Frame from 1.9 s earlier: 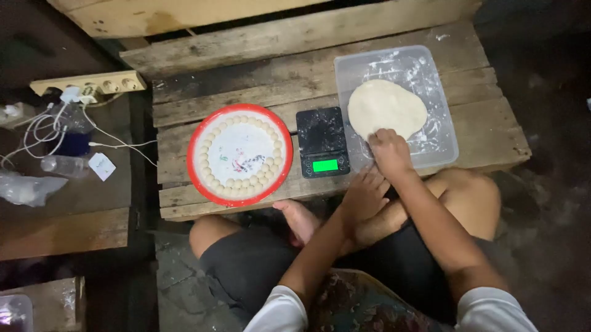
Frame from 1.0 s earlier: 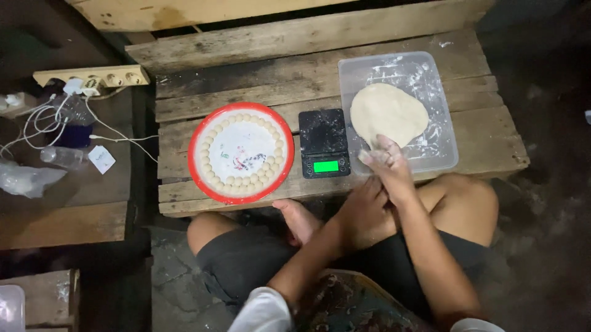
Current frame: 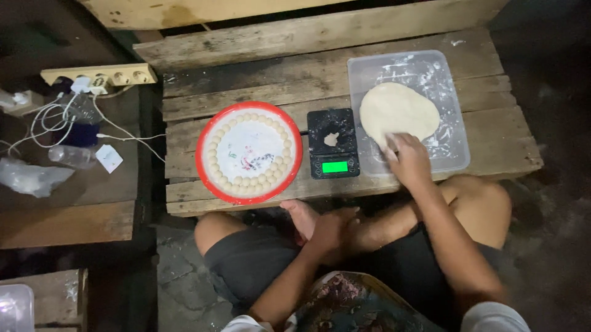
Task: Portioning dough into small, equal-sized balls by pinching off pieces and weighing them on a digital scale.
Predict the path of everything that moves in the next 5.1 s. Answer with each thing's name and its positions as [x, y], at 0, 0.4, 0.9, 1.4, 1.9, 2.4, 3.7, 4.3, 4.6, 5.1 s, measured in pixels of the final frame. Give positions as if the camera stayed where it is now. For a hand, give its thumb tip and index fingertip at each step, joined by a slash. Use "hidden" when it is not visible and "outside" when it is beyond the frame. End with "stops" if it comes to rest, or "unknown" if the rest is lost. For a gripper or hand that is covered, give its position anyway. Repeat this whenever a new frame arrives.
small dough piece: [331, 139] [331, 139] [331, 139] [331, 139] [334, 143] [329, 196] [332, 137] stops
left hand: [359, 221]/[355, 205] [355, 218]/[354, 212] [355, 217]/[354, 211] [351, 220]/[356, 209] [356, 209]/[352, 216] [330, 199]/[330, 200] [332, 141]/[330, 138] [333, 182]/[326, 183] [342, 213]/[344, 213] [339, 211]/[337, 213]
right hand: [384, 152]/[387, 136] [393, 165]/[396, 155] [393, 160]/[396, 150] [347, 136]/[343, 126] [341, 145]/[343, 144] [337, 203]/[340, 195] [382, 179]/[378, 178] [389, 162]/[387, 169] [393, 140]/[397, 144] [386, 143]/[389, 141]

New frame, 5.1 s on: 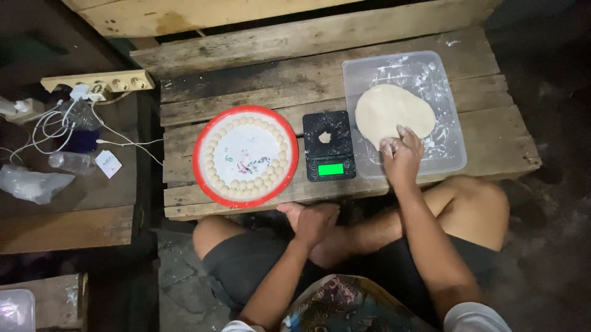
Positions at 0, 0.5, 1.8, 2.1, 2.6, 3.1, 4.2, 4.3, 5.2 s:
left hand: [336, 213]/[334, 215] [335, 206]/[343, 208] [332, 212]/[335, 212] [331, 210]/[335, 209] [330, 204]/[336, 210] [327, 200]/[335, 200] [330, 203]/[337, 199] [331, 203]/[337, 199] [326, 216]/[318, 190]
right hand: [382, 145]/[385, 143] [339, 202]/[340, 201] [331, 132]/[333, 133] [334, 138]/[340, 138] [331, 205]/[332, 197] [373, 163]/[373, 158] [320, 144]/[321, 131] [321, 140]/[321, 133] [325, 270]/[320, 214]

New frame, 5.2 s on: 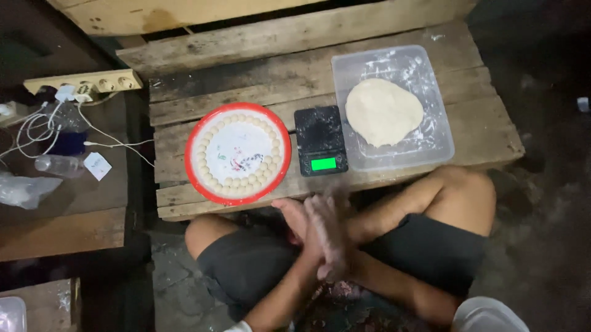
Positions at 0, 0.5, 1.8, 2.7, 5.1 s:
left hand: [324, 214]/[315, 189] [327, 238]/[331, 210] [322, 234]/[333, 203] [336, 228]/[338, 215] [332, 220]/[341, 197]
right hand: [325, 266]/[319, 210] [322, 230]/[341, 180] [327, 232]/[348, 185] [323, 232]/[346, 188] [345, 237]/[345, 195]

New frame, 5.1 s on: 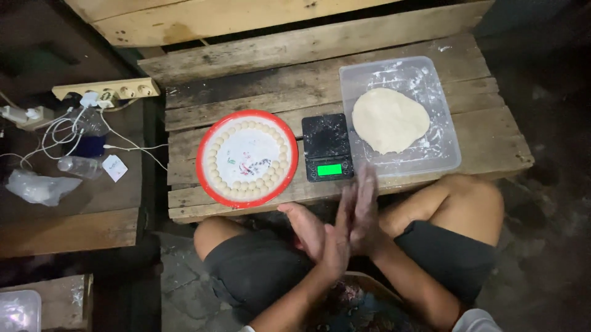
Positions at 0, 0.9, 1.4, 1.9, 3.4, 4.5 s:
left hand: [331, 218]/[341, 196] [344, 229]/[349, 205] [353, 219]/[360, 204] [343, 218]/[353, 205] [269, 156]/[263, 151] [274, 156]/[274, 152]
right hand: [342, 234]/[343, 193] [342, 239]/[348, 202] [354, 240]/[350, 200] [332, 218]/[351, 187] [352, 191]/[358, 172] [354, 185]/[358, 169]

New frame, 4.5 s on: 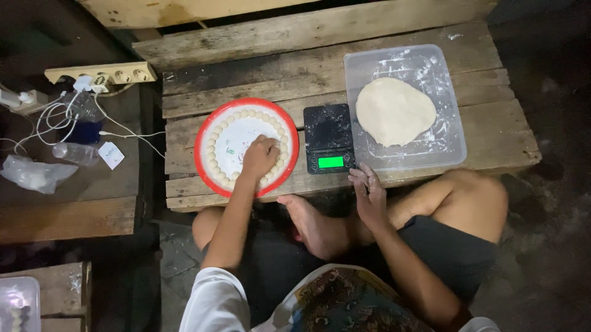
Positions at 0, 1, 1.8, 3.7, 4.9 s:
left hand: [276, 148]/[277, 144] [280, 150]/[278, 140] [344, 201]/[345, 203] [348, 205]/[344, 206] [342, 210]/[336, 206]
right hand: [358, 180]/[362, 163] [359, 180]/[362, 163] [396, 200]/[364, 164] [371, 222]/[357, 172] [350, 230]/[331, 190]

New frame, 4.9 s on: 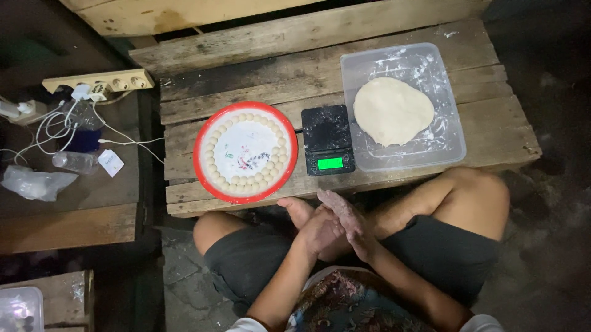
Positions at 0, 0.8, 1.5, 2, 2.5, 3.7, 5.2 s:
left hand: [341, 212]/[336, 209] [341, 214]/[334, 207] [343, 213]/[333, 208] [340, 212]/[331, 208] [338, 214]/[328, 211] [349, 206]/[345, 205] [388, 180]/[391, 171]
right hand: [349, 232]/[330, 193] [354, 228]/[331, 194] [349, 235]/[325, 193] [348, 235]/[323, 197] [351, 222]/[325, 196] [408, 183]/[360, 169] [393, 142]/[392, 136]

